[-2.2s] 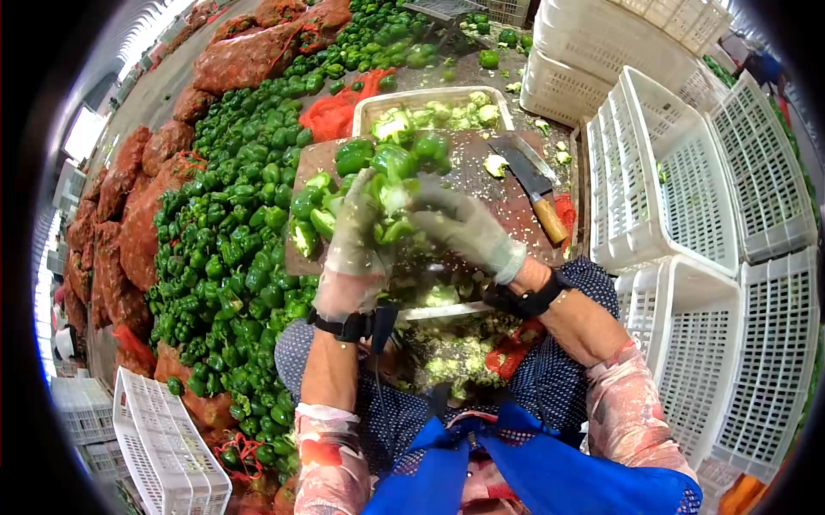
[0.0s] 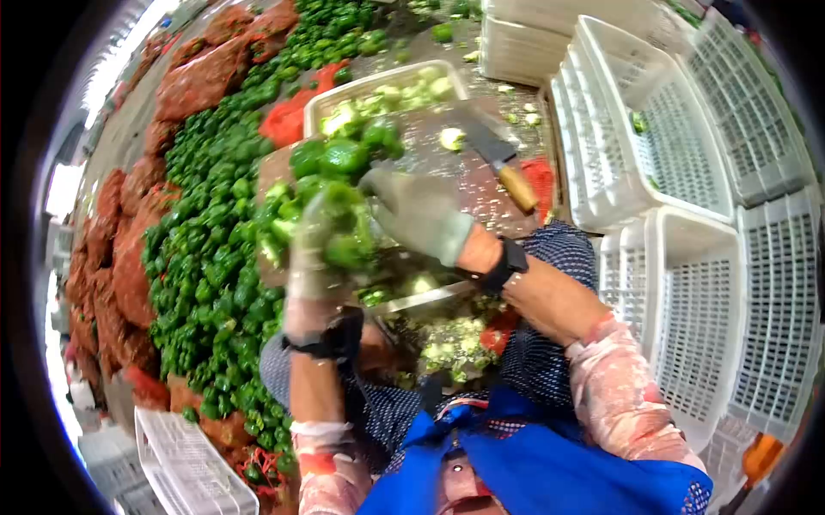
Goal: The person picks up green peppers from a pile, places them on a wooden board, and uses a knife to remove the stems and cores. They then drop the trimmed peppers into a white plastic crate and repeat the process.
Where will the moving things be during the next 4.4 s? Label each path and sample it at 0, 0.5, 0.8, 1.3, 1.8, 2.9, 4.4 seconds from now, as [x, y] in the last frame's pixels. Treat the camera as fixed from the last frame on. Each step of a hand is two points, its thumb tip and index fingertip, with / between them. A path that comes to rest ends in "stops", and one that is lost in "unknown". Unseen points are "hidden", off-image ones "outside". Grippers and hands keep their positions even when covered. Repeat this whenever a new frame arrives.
green bell pepper: [343, 225] [384, 206] [418, 175] hidden hidden hidden hidden
green bell pepper: [383, 139] [383, 139] [383, 139] [383, 139] [388, 143] [324, 218] [338, 219]
left hand: [314, 218]/[327, 192] [312, 215]/[346, 187] [285, 212]/[325, 178] [211, 240]/[249, 200] [233, 221]/[273, 190] [278, 211]/[324, 189] [340, 218]/[338, 196]
right hand: [384, 203]/[377, 179] [390, 167]/[374, 153] [449, 139]/[439, 123] [400, 99]/[412, 77] [393, 149]/[397, 112] [359, 217]/[336, 180] [349, 253]/[355, 214]

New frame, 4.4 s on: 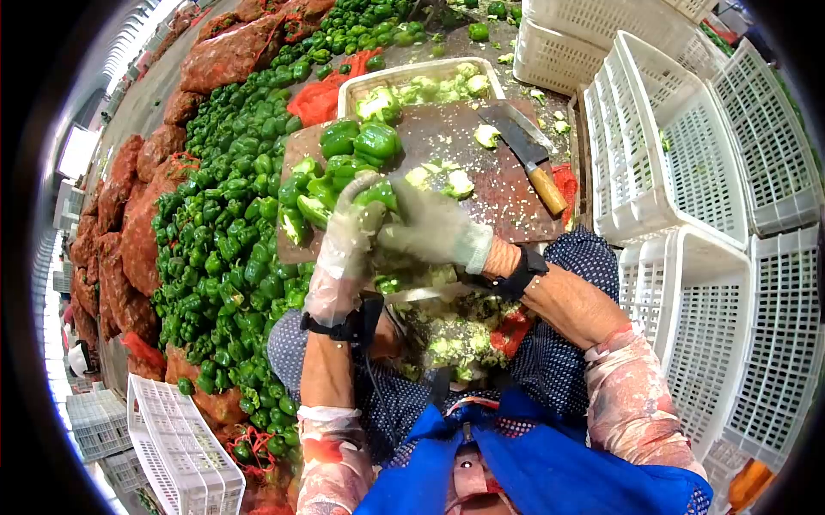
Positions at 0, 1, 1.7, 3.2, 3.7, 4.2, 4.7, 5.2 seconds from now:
green bell pepper: [375, 200] [423, 126] hidden hidden hidden hidden hidden hidden
green bell pepper: [376, 106] [376, 106] [376, 106] [376, 106] [364, 103] [297, 189] [335, 197] [340, 192]
bunch of pale pepper cores: [438, 180] [438, 180] [423, 198] hidden hidden hidden hidden hidden
left hand: [377, 199]/[375, 177] [319, 192]/[357, 164] [214, 226]/[251, 181] [230, 203]/[266, 189] [229, 202]/[273, 188] [281, 199]/[317, 167] [294, 182]/[317, 157] [303, 197]/[315, 160]
right hand: [382, 235]/[391, 197] [453, 158]/[409, 148] [420, 224]/[445, 159] [367, 120]/[375, 108] [365, 106]/[373, 91] [329, 204]/[297, 148] [369, 208]/[353, 181] [373, 182]/[376, 173]

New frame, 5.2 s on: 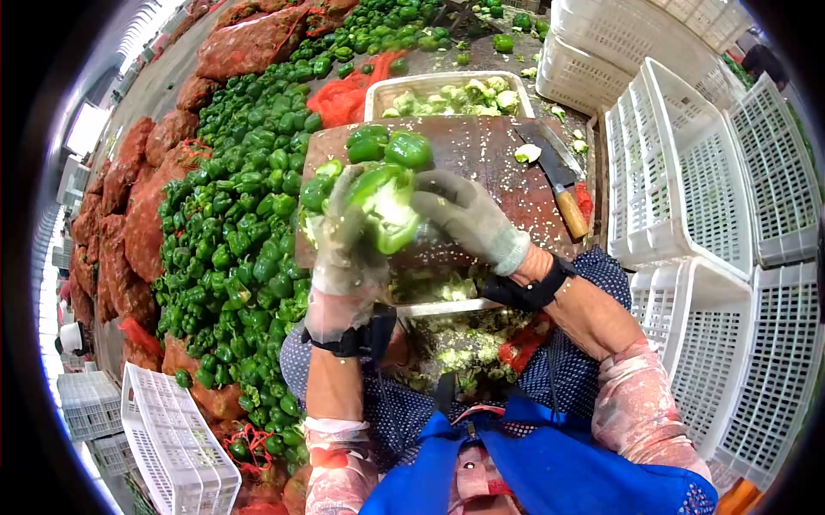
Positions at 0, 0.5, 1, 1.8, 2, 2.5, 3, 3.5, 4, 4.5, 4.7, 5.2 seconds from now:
green bell pepper: [385, 206] [368, 194] [401, 209] [370, 231] [393, 226] [397, 216] [617, 120] hidden hidden hidden hidden hidden
green bell pepper: [409, 151] [409, 151] [409, 151] [409, 151] [409, 151] [409, 151] [409, 151] [409, 151] [450, 143] [426, 206] [427, 203] [436, 217]
pepper core with stem: hidden hidden hidden [447, 189] [444, 171] [444, 171] [444, 171] hidden hidden hidden hidden hidden
left hand: [352, 210]/[357, 169] [354, 206]/[359, 171] [414, 231]/[386, 173] [327, 220]/[364, 173] [392, 222]/[394, 178] [384, 197]/[395, 160] [314, 236]/[332, 187] [238, 233]/[269, 184] [301, 205]/[336, 175] [418, 220]/[406, 183] [412, 214]/[408, 189] [408, 216]/[413, 186]
right hand: [419, 198]/[418, 187] [416, 220]/[405, 201] [420, 224]/[412, 194] [457, 204]/[449, 154] [433, 222]/[424, 196] [434, 242]/[429, 210] [646, 145]/[618, 132] [401, 150]/[404, 116] [452, 131]/[432, 128] [428, 239]/[418, 179] [435, 230]/[432, 171] [455, 189]/[439, 163]

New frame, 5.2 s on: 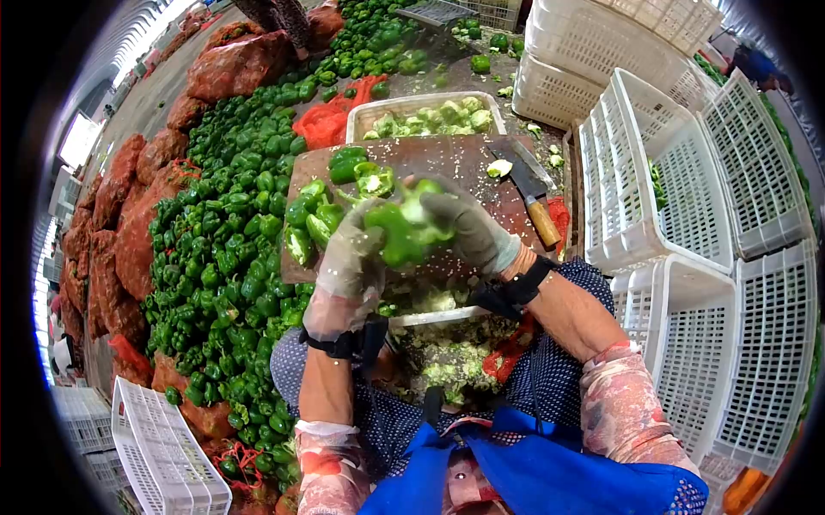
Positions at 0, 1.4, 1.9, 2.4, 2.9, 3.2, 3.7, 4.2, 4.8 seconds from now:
green bell pepper: [407, 228] [373, 226] [381, 237] [376, 244] [381, 221] [361, 225] [386, 232] [368, 219] [526, 141]
left hand: [380, 225]/[386, 200] [358, 198]/[358, 176] [361, 202]/[366, 184] [346, 196]/[359, 180] [382, 226]/[382, 198] [351, 215]/[359, 193] [376, 213]/[382, 199] [344, 209]/[371, 195] [339, 216]/[364, 190]
right hand: [423, 200]/[409, 178] [383, 254]/[384, 216] [381, 262]/[391, 236] [381, 251]/[386, 232] [388, 240]/[397, 215] [412, 240]/[411, 212] [398, 245]/[394, 227] [394, 254]/[384, 216] [565, 153]/[542, 140]

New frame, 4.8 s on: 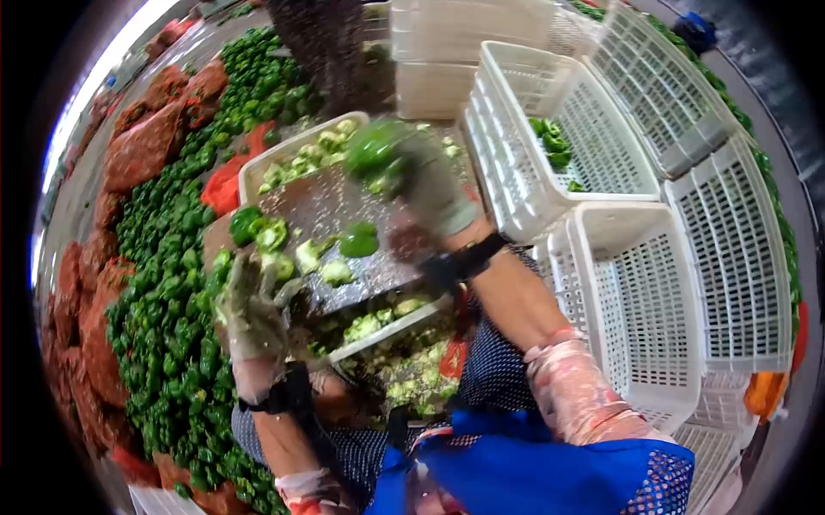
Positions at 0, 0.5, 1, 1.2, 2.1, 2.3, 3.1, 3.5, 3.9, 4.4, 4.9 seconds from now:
green pepper piece: [358, 239] [347, 245] [283, 273] [288, 284] [262, 271] [270, 277] [260, 290] [301, 277] [542, 85] hidden hidden
pale pepper core: hidden hidden hidden hidden hidden hidden [326, 293] [391, 212] stops
left hand: [225, 285]/[246, 251] [208, 292]/[233, 268] [259, 278]/[284, 256] [271, 287]/[276, 261] [261, 274]/[263, 248] [261, 277]/[267, 250] [249, 282]/[250, 257] [283, 280]/[274, 248] [171, 313]/[182, 282] [154, 336]/[170, 300] [201, 314]/[197, 285]
right hand: [412, 150]/[391, 146] [356, 251]/[345, 226] [290, 243]/[274, 243] [291, 250]/[285, 234] [276, 280]/[267, 265] [274, 285]/[269, 269] [285, 282]/[281, 287] [301, 287]/[289, 257] [485, 107]/[467, 105] [307, 286]/[292, 254] [261, 286]/[265, 256]

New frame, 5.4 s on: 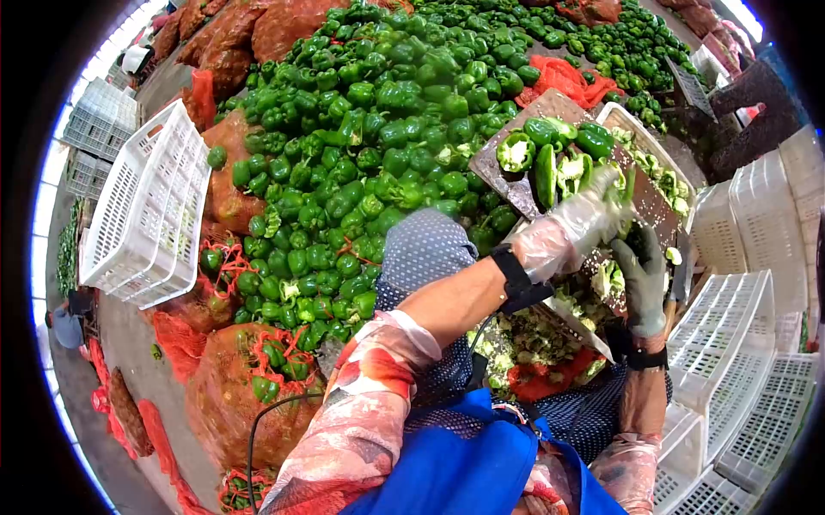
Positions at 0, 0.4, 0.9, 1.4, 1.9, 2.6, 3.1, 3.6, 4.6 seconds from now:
green pepper piece: [619, 206] [618, 211] [618, 219] [617, 227] [616, 250] [615, 236] [767, 396] hidden hidden
green pepper top piece: [610, 176] [610, 176] [610, 176] [610, 176] [610, 176] [610, 176] [610, 176] [610, 179] [634, 244]
pepper core with stem: hidden hidden hidden [623, 253] [653, 218] stops
left hand: [624, 199]/[624, 170] [648, 253]/[658, 218] [663, 234]/[675, 213] [647, 181]/[649, 184] [644, 227]/[644, 227] [636, 219]/[639, 220] [570, 106]/[591, 96] [608, 121]/[612, 122] [661, 235]/[650, 212]
right hand: [624, 239]/[625, 218] [638, 263]/[633, 244] [659, 255]/[653, 232] [650, 266]/[661, 241] [638, 255]/[657, 230] [625, 264]/[648, 230] [755, 290]/[745, 267] [609, 193]/[619, 173] [626, 263]/[638, 237]

